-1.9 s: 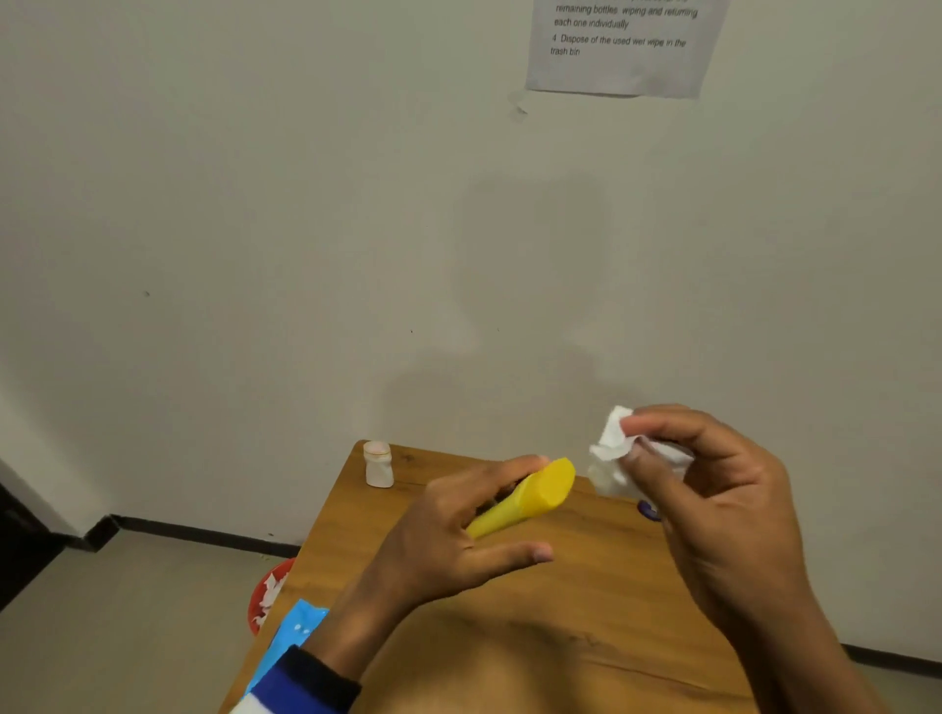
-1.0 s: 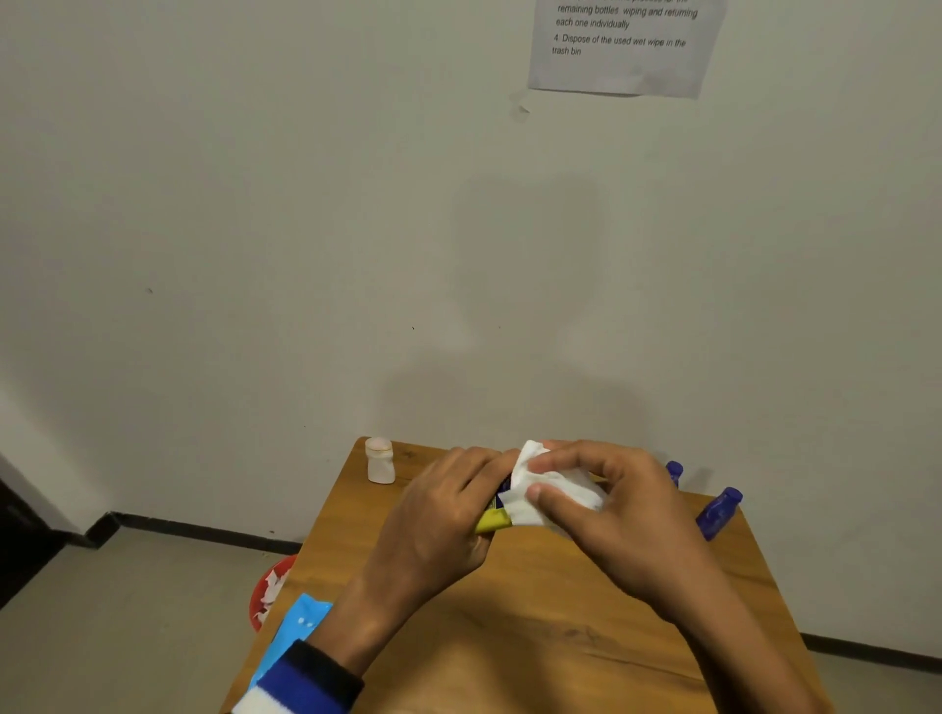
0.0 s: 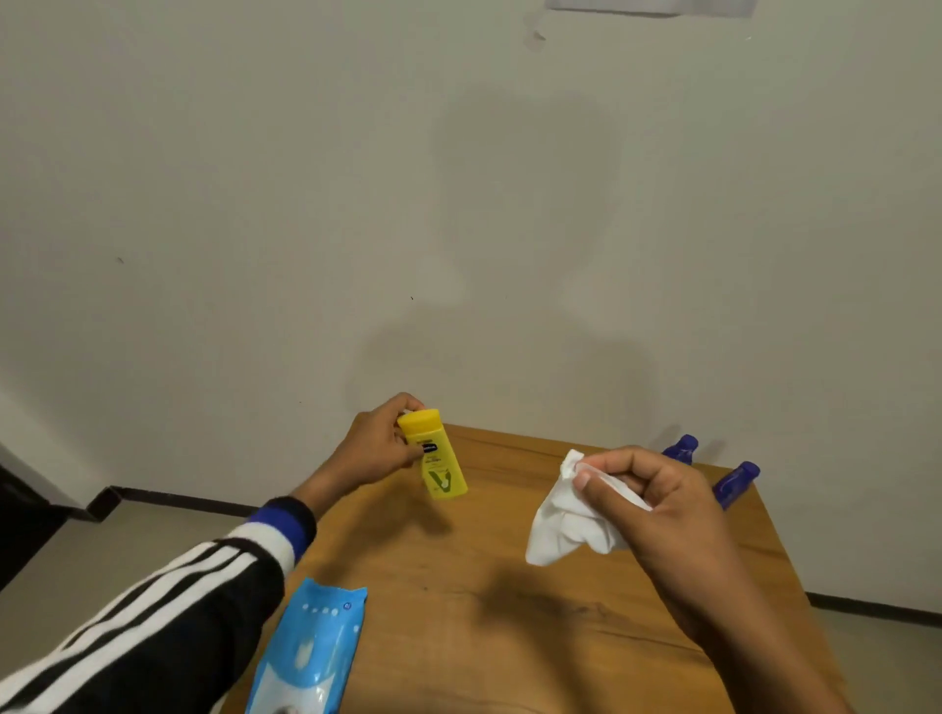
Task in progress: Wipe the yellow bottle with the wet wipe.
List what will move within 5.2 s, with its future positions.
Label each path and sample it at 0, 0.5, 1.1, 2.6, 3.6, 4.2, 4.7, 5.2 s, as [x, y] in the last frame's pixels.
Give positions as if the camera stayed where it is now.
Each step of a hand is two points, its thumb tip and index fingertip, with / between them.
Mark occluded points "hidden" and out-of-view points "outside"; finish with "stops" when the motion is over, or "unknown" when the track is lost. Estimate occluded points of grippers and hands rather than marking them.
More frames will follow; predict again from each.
yellow lotion bottle: [436, 453] [424, 422] [424, 432] [426, 440] [428, 441] [427, 442] [430, 442] [437, 438]
white wet wipe: [574, 512] [512, 539] [452, 493] [478, 476] [480, 489] [489, 498] stops
left hand: [420, 451]/[424, 422] [416, 413]/[422, 397] [415, 425]/[421, 410] [419, 434]/[423, 418] [394, 437]/[401, 413] [399, 426]/[410, 408] [427, 432]/[433, 417] [438, 430]/[438, 414]
right hand: [582, 477]/[578, 474] [512, 515]/[510, 513] [472, 472]/[460, 474] [486, 473]/[485, 462] [488, 484]/[488, 473] [496, 496]/[498, 482] stops

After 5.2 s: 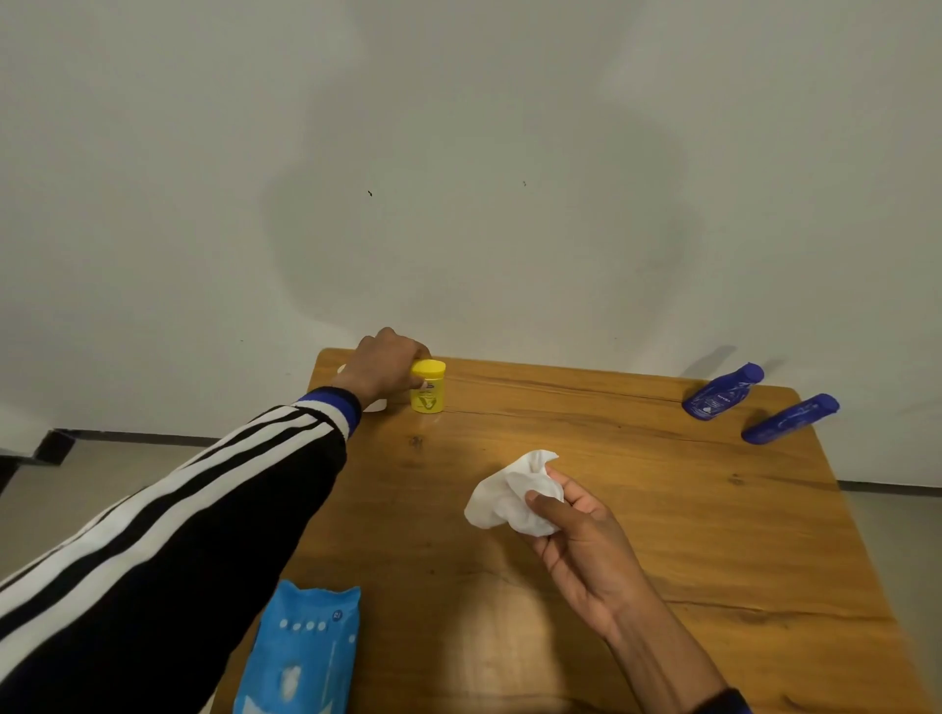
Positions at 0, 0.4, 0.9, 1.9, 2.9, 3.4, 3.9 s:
white wet wipe: [514, 495] [513, 502] [535, 522] outside outside outside outside
left hand: [429, 380]/[426, 355] [404, 382]/[402, 336] [498, 466]/[501, 462] outside/[748, 676] [874, 703]/[936, 666] [779, 703]/[793, 640] outside/[799, 664]
right hand: [525, 498]/[519, 465] [525, 505]/[520, 475] [539, 542]/[532, 500] outside/[858, 712] outside outside/[828, 675] outside/[757, 684]

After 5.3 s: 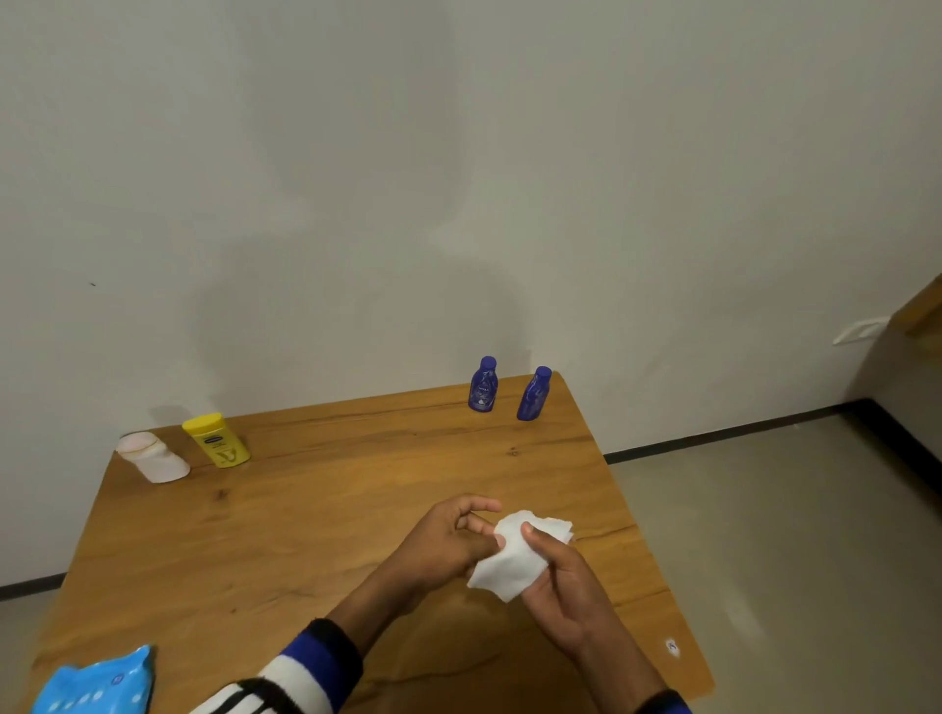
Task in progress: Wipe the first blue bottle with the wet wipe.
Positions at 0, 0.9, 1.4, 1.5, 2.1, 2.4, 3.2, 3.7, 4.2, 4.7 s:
white wet wipe: [517, 555] [569, 509] [562, 499] [558, 499] [512, 521] [468, 582] [381, 545] [356, 566] [211, 519] [163, 592]
blue lotion bottle: [483, 386] [483, 386] [485, 386] [484, 390] [428, 417] [366, 470] [285, 561] [261, 607] [261, 600] [226, 584]
left hand: [503, 538]/[503, 508] [474, 362]/[482, 341] [481, 373]/[491, 357] [484, 377]/[486, 360] [400, 379]/[403, 373] [310, 417]/[333, 406] [236, 486]/[280, 480] [215, 527]/[269, 522] [232, 505]/[280, 521] [182, 482]/[244, 477]
right hand: [511, 525]/[511, 519] [591, 496]/[553, 498] [579, 481]/[548, 492] [576, 481]/[546, 493] [537, 512]/[499, 500] [479, 556]/[463, 531] [396, 525]/[380, 495] [371, 534]/[363, 508] [243, 544]/[210, 511] [199, 627]/[182, 548]

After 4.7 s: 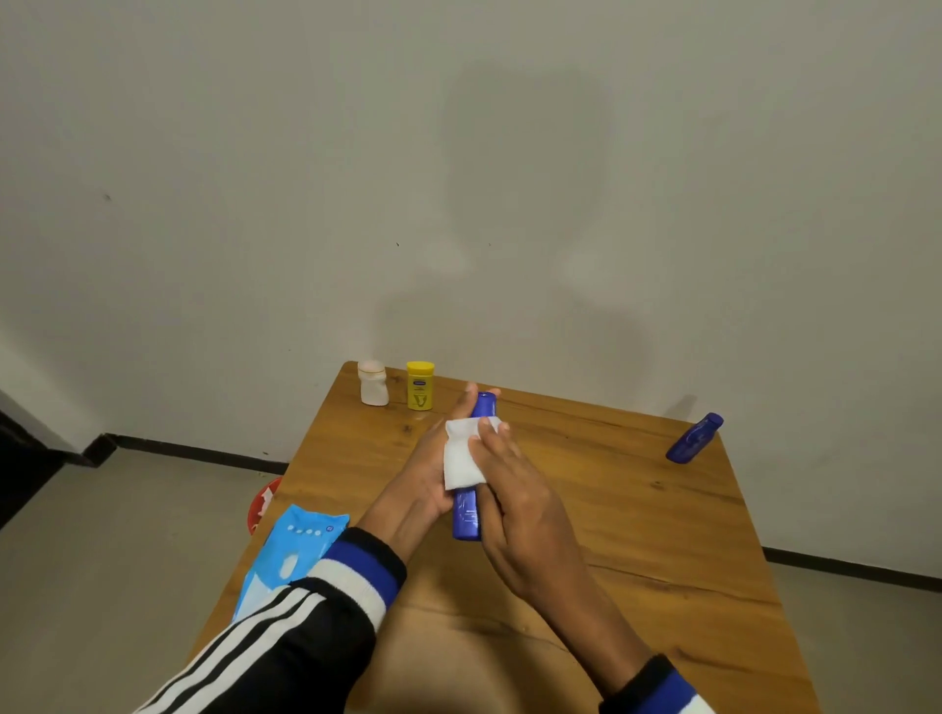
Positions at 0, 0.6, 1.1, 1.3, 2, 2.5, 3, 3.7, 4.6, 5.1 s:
white wet wipe: [467, 452] [485, 411] [481, 444] [481, 423] [473, 460] [490, 452] [471, 505] [485, 487] [572, 482] [508, 553]
blue lotion bottle: [471, 474] [491, 473] [479, 466] [487, 465] [484, 454] [491, 444] [486, 422] [503, 425] [493, 450] [504, 459]
left hand: [483, 386]/[508, 401] [496, 390]/[528, 395] [486, 370]/[517, 388] [495, 369]/[524, 388] [495, 363]/[512, 400] [495, 358]/[517, 396] [476, 340]/[503, 361] [497, 350]/[521, 370] [480, 364]/[509, 378] [477, 378]/[502, 396]
right hand: [485, 484]/[481, 428] [505, 442]/[496, 390] [502, 475]/[493, 419] [505, 456]/[496, 400] [486, 493]/[471, 438] [494, 477]/[469, 433] [482, 541]/[468, 487] [501, 518]/[488, 461] [587, 483]/[566, 468] [540, 488]/[514, 485]

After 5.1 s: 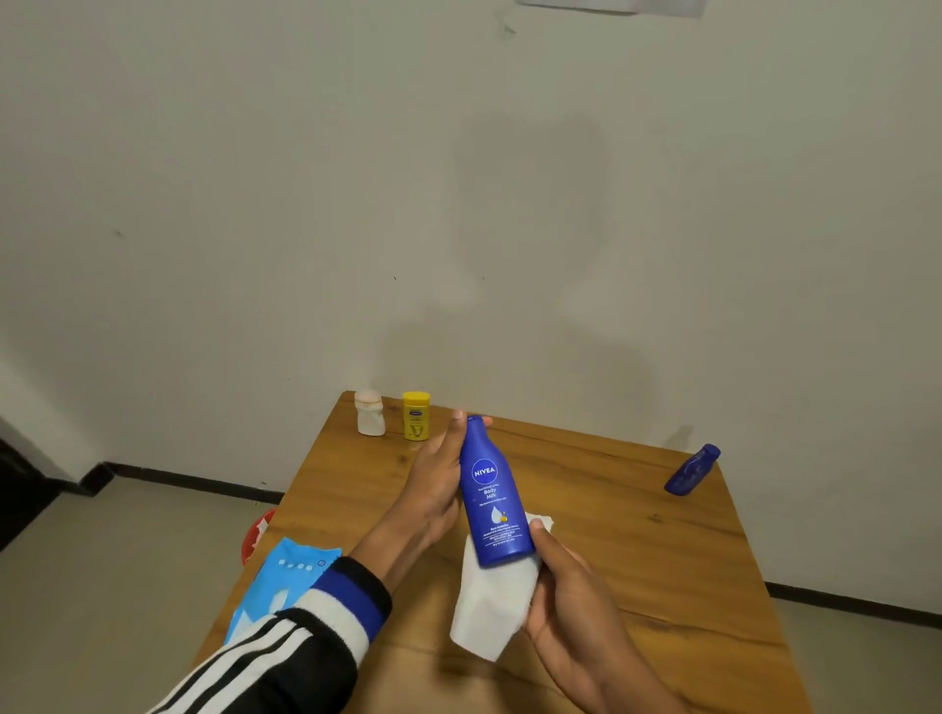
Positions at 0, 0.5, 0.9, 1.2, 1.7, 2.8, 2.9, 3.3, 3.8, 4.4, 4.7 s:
white wet wipe: [496, 592] [514, 516] [558, 536] [572, 493] [485, 475] [484, 459] [480, 496] [490, 424] [464, 534] [437, 576] [524, 524]
blue lotion bottle: [493, 495] [481, 482] [456, 472] [457, 477] [488, 501] [483, 503] [483, 498] [500, 516] [468, 472] [473, 474] [466, 479]
left hand: [467, 412]/[493, 429] [498, 412]/[499, 439] [445, 400]/[480, 417] [453, 404]/[494, 413] [487, 430]/[531, 437] [450, 404]/[537, 436] [439, 401]/[519, 421] [478, 412]/[541, 454] [430, 398]/[500, 414] [466, 401]/[500, 408] [440, 398]/[483, 416]
right hand: [528, 524]/[503, 521] [501, 545]/[498, 495] [584, 519]/[574, 502] [566, 504]/[563, 471] [491, 504]/[481, 447] [482, 505]/[474, 442] [493, 526]/[474, 475] [529, 434]/[513, 413] [480, 556]/[467, 536] [462, 578]/[449, 565] [534, 516]/[523, 490]

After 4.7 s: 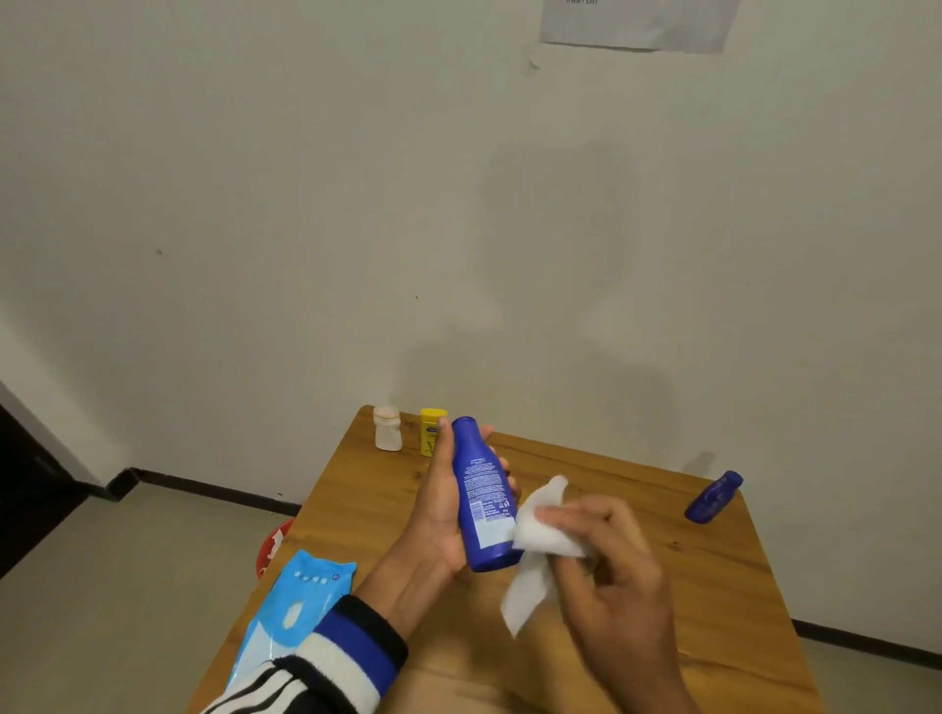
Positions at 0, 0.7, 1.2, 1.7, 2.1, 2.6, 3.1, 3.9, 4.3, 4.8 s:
white wet wipe: [540, 545] [474, 564] [512, 489] [523, 493] [470, 556] [452, 596] [484, 550] [532, 442] [543, 453] [584, 452]
blue lotion bottle: [483, 498] [480, 487] [477, 484] [477, 492] [479, 484] [489, 477] [487, 475] [528, 524] [522, 530] [551, 495]
left hand: [459, 416]/[501, 435] [436, 449]/[482, 462] [453, 453]/[491, 468] [446, 463]/[481, 471] [430, 460]/[467, 475] [449, 440]/[489, 446] [443, 432]/[488, 446] [520, 430]/[550, 439] [542, 445]/[564, 466] [603, 502]/[589, 471]
right hand: [550, 538]/[540, 511] [509, 563]/[493, 548] [545, 519]/[527, 490] [554, 515]/[540, 484] [512, 565]/[494, 540] [497, 600]/[469, 575] [510, 564]/[500, 545] [569, 459]/[551, 436] [554, 451]/[536, 440] [584, 445]/[580, 440]

